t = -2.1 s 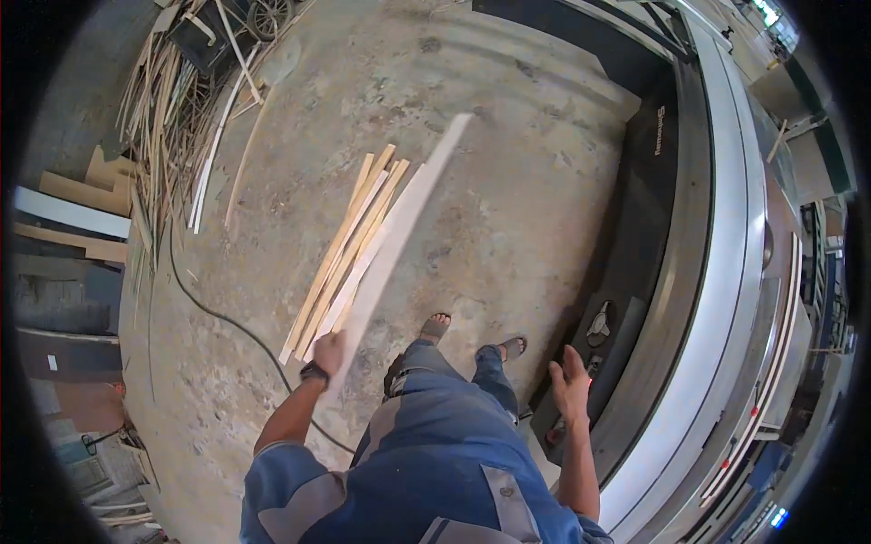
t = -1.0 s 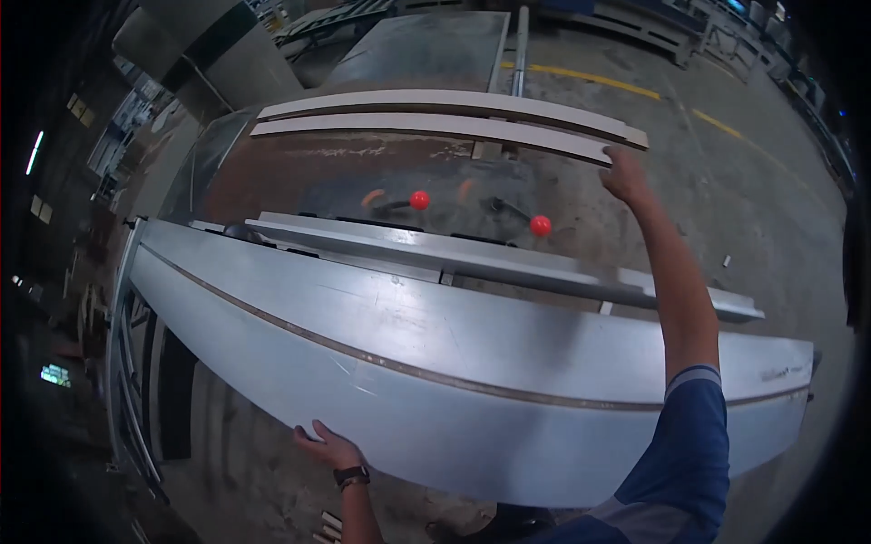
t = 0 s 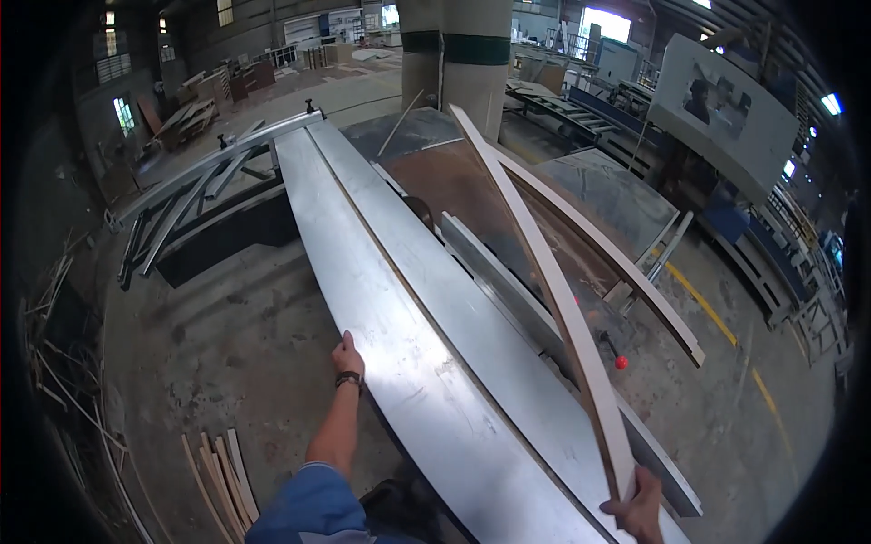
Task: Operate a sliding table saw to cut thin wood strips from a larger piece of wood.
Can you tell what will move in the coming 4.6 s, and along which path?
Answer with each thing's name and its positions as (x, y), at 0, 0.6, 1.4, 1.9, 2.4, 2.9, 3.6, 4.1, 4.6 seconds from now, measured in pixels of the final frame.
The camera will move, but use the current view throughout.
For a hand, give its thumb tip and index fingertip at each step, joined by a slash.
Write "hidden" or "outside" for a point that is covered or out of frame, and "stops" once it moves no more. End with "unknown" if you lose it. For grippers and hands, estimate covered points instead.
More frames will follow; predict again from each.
pale wood strip: (558, 286) (399, 382) (451, 390) (500, 342) (531, 344) (520, 334) (506, 351) (483, 359) (483, 344)
aluminium sliding saw table with crosscut fence: (429, 320) (413, 314) (424, 326) (443, 328) (443, 328) (443, 328) (461, 339) (445, 341) (434, 320)
left hand: (348, 329)/(353, 345) (373, 372)/(380, 380) (328, 297)/(326, 305) (394, 284)/(386, 271) (450, 251)/(431, 237) (445, 224)/(429, 212) (438, 208)/(431, 202) (427, 206)/(422, 202) (420, 200)/(412, 194)
right hand: (602, 506)/(622, 483) outside/(556, 519) (500, 489)/(521, 461) (543, 450)/(556, 423) (555, 393)/(558, 366) (550, 361)/(548, 338) (542, 335)/(536, 314) (527, 334)/(519, 309) (510, 312)/(501, 290)

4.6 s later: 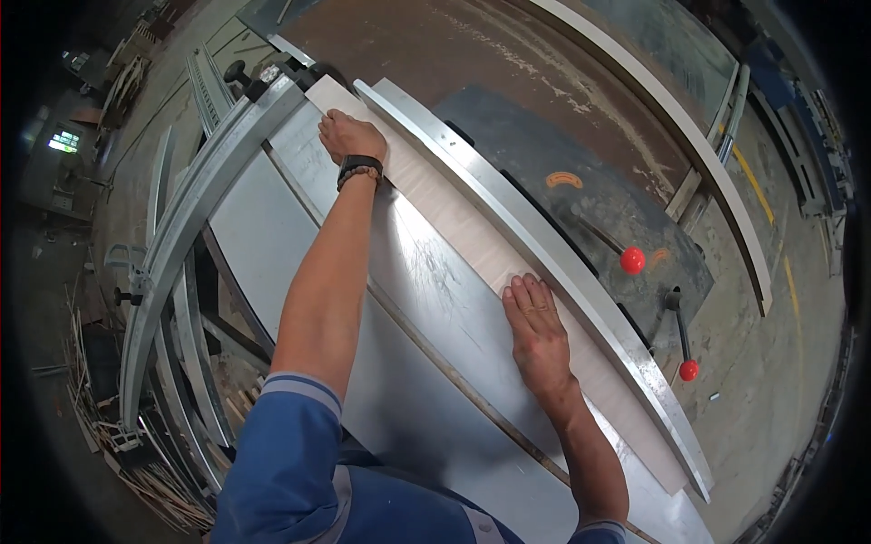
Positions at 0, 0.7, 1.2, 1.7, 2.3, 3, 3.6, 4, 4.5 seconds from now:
pale wood strip: (497, 258) (456, 221) (438, 206) (433, 205) (412, 194) (387, 193) (377, 190) (367, 184) (344, 177)
aluminium sliding saw table with crosscut fence: (435, 356) (393, 321) (380, 306) (382, 302) (376, 294) (386, 313) (392, 319) (401, 314) (407, 324)
left hand: (350, 120)/(336, 114) (366, 136)/(346, 126) (377, 153)/(352, 141) (346, 131)/(331, 122) (348, 137)/(335, 132) (371, 173)/(341, 163) (320, 146)/(305, 140) (417, 200)/(385, 194) (372, 180)/(350, 175)
right hand: (522, 320)/(507, 290) (475, 269)/(459, 240) (466, 278)/(456, 247) (543, 342)/(533, 322) (505, 298)/(483, 267) (532, 332)/(514, 310) (535, 326)/(514, 310) (506, 296)/(485, 275) (461, 298)/(460, 269)

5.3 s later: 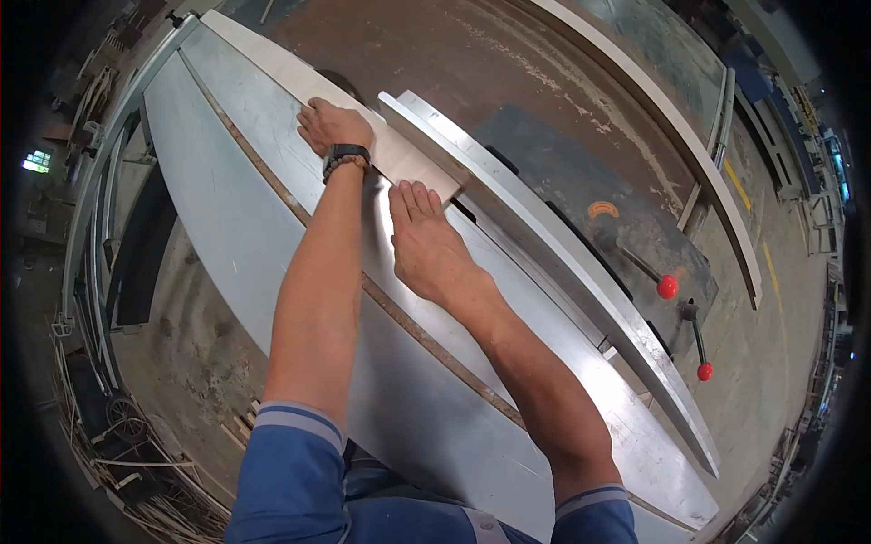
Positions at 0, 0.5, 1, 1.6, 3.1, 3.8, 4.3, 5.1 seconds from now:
pale wood strip: (316, 90) (306, 89) (293, 85) (264, 78) (188, 221) (269, 459) (292, 430) hidden
pale wood strip: (678, 122) (678, 122) (678, 122) (678, 122) (678, 122) (678, 122) (678, 122) (586, 84)
aluminium sliding saw table with crosscut fence: (361, 279) (351, 279) (322, 260) (282, 206) (315, 273) (315, 273) (315, 273) (473, 226)
left hand: (334, 111)/(316, 105) (327, 108)/(302, 98) (302, 95)/(290, 94) (293, 96)/(266, 95) (182, 317)/(197, 318) (325, 514)/(336, 514) (316, 443)/(311, 438) (360, 236)/(349, 251)
right hand: (407, 233)/(401, 188) (363, 208)/(363, 165) (330, 184)/(334, 143) (311, 172)/(318, 133) (381, 510)/(372, 490) (362, 445)/(351, 426) (404, 391)/(396, 376) (658, 178)/(669, 165)

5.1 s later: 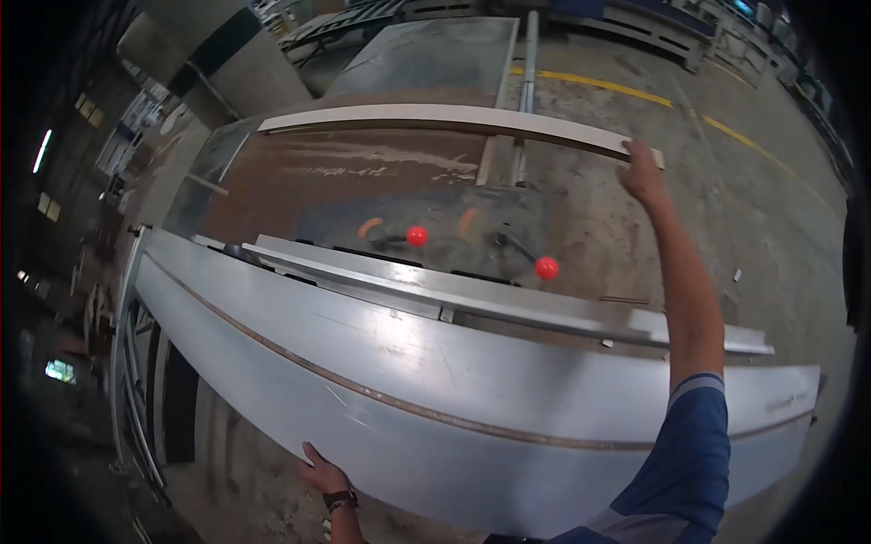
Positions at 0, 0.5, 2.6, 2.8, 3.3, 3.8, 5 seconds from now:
pale wood strip: (463, 116) (438, 139) (569, 441) (578, 450) (460, 428) (403, 365) (413, 318)
aluminium sliding saw table with crosscut fence: (401, 401) (355, 394) (509, 410) (512, 404) (427, 422) (415, 408) (398, 408)
left hand: (304, 444)/(309, 453) (304, 456)/(317, 468) (381, 360)/(388, 360) (342, 379)/(344, 380) (299, 448)/(301, 463) (312, 333)/(283, 328) (277, 276)/(270, 276)
right hand: (624, 169)/(627, 142) (611, 204)/(606, 166) (494, 450)/(501, 415) (535, 461)/(544, 430) (517, 454)/(520, 429) (494, 408)/(487, 385) (433, 342)/(419, 325)

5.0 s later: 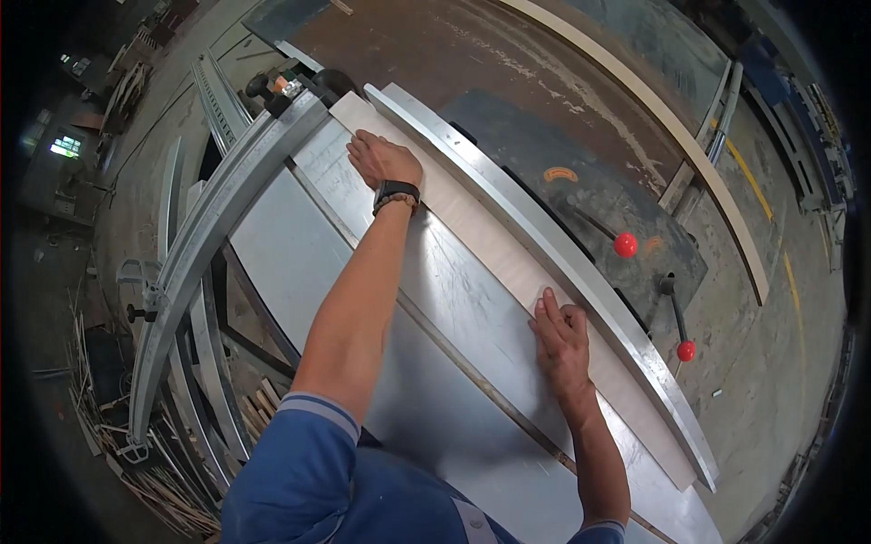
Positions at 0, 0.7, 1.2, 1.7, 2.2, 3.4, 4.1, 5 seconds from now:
pale wood strip: (514, 272) (474, 221) (462, 197) (434, 183) (420, 160) (389, 136) (367, 124) (344, 117)
aluminium sliding saw table with crosscut fence: (456, 360) (416, 305) (405, 287) (380, 262) (364, 237) (354, 227) (340, 219) (314, 202)
left hand: (382, 141)/(372, 137) (373, 128)/(358, 121) (407, 156)/(383, 146) (384, 136)/(362, 128) (359, 111)/(347, 105) (371, 120)/(350, 113) (336, 101)/(325, 97) (305, 94)/(298, 95)
right hand: (538, 323)/(540, 303) (504, 273)/(500, 255) (460, 230)/(458, 208) (527, 304)/(525, 267) (513, 281)/(509, 244) (430, 207)/(421, 182) (483, 261)/(467, 235) (408, 199)/(388, 173)

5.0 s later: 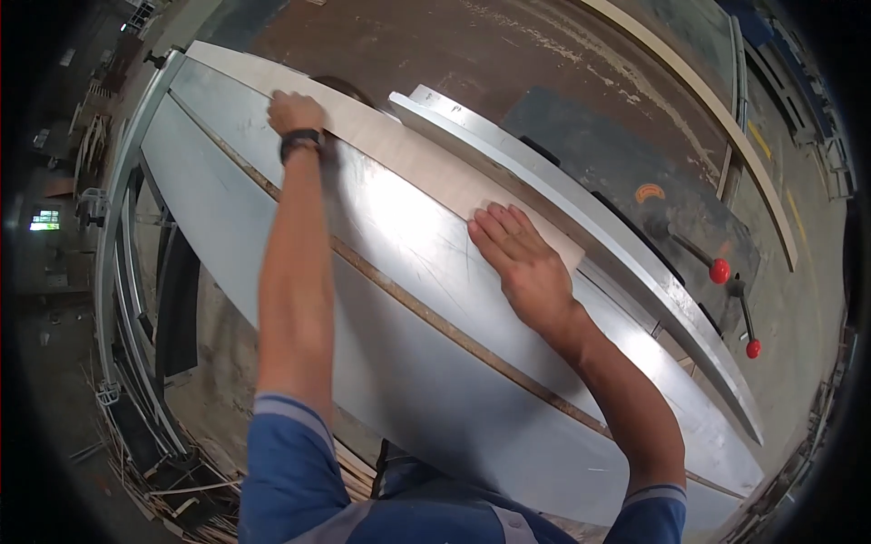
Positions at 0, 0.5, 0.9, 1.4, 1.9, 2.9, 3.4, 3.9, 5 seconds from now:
pale wood strip: (374, 133) (360, 124) (335, 115) (307, 118) (290, 120) (216, 160) (199, 152) (159, 237) (207, 267)
aluminium sliding saw table with crosscut fence: (361, 265) (399, 280) (391, 286) (384, 288) (367, 280) (269, 225) stops
left hand: (296, 97)/(286, 99) (376, 140)/(364, 138) (343, 131)/(333, 129) (345, 135)/(322, 131) (321, 134)/(302, 131) (249, 271)/(223, 266) (251, 271)/(253, 265) (250, 343)/(244, 352) (244, 361)/(255, 359)
right hand: (503, 258)/(474, 225) (462, 222)/(449, 198) (452, 258)/(449, 218) (416, 237)/(405, 195) (383, 227)/(375, 187) (317, 301)/(310, 261) (323, 240)/(356, 206) (313, 393)/(304, 362) (442, 431)/(439, 416)

